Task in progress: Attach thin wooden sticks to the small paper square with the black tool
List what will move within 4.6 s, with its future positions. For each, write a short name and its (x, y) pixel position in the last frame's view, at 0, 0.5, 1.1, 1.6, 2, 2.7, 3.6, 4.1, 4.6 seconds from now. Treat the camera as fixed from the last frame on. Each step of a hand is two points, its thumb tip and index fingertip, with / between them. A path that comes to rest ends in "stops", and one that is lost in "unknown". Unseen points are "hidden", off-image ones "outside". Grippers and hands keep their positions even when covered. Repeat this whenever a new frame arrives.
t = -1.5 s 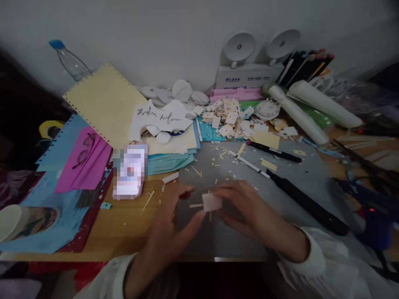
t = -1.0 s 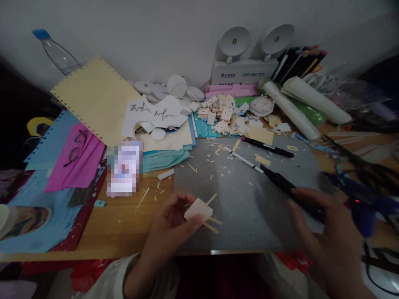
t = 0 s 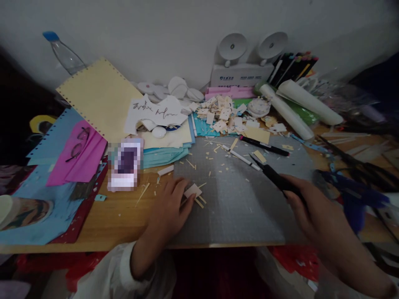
long black craft knife: (284, 184) (244, 178) (231, 170) (232, 168) (233, 169) (233, 170) (230, 172) (198, 198) (186, 181)
left hand: (192, 195)/(192, 183) (130, 162)/(135, 152) (120, 155)/(132, 147) (126, 158)/(135, 149) (99, 152)/(115, 150) (101, 151)/(117, 151) unknown
right hand: (286, 194)/(278, 178) (242, 186)/(241, 170) (232, 176)/(238, 168) (236, 176)/(240, 168) (235, 178)/(240, 167) (233, 177)/(239, 168) (229, 178)/(235, 167) (210, 215)/(208, 191) (268, 210)/(274, 201)

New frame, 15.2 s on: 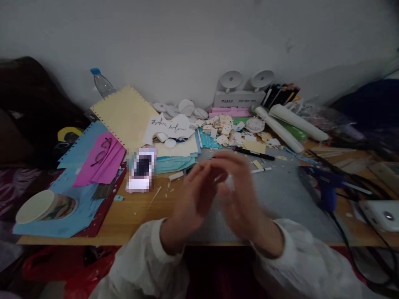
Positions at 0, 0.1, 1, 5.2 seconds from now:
left hand: (205, 165)/(213, 164) (204, 174)/(228, 169) unknown
right hand: (230, 177)/(218, 160) (201, 199)/(198, 164) (194, 231)/(192, 189) (250, 177)/(251, 187)

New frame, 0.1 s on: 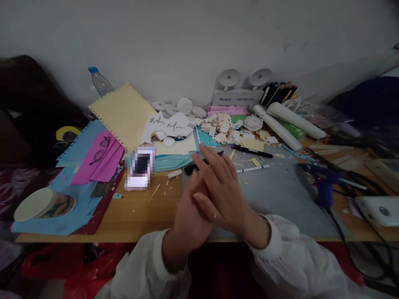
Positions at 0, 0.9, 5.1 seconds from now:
right hand: (198, 195)/(195, 160) (191, 227)/(189, 186) (247, 174)/(249, 183)

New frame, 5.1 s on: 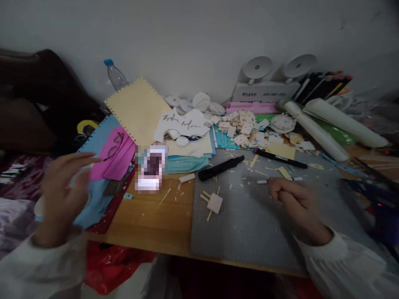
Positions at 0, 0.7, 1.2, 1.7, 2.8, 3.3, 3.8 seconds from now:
long black craft knife: (221, 169) (221, 169) (221, 169) (221, 169) (221, 169) (219, 166) (317, 178)
left hand: (106, 162)/(115, 155) (154, 163)/(160, 153) (152, 158)/(157, 149) (131, 171)/(137, 179) (215, 210)/(220, 200) (195, 211)/(206, 201) (220, 215)/(221, 200)
right hand: (277, 190)/(280, 203) (247, 182)/(250, 192) (246, 181)/(249, 191) (245, 187)/(249, 195) (268, 177)/(258, 171) (238, 165)/(232, 164) (267, 157)/(282, 157)

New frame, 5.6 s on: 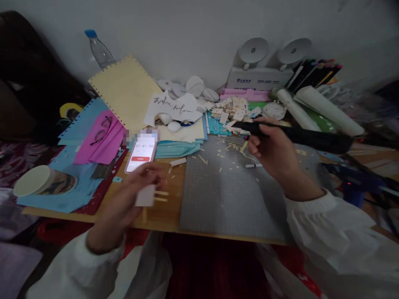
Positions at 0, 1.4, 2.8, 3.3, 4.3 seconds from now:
small paper square with wooden sticks: (146, 195) (204, 183) (202, 181) (209, 179) (211, 191)
long black craft knife: (296, 136) (244, 190) hidden (272, 194) (269, 189)
left hand: (172, 174)/(174, 170) (205, 189)/(209, 181) (200, 186)/(209, 177) (201, 182)/(211, 176) (207, 198)/(213, 188)
right hand: (259, 127)/(259, 124) (225, 185)/(220, 177) unknown

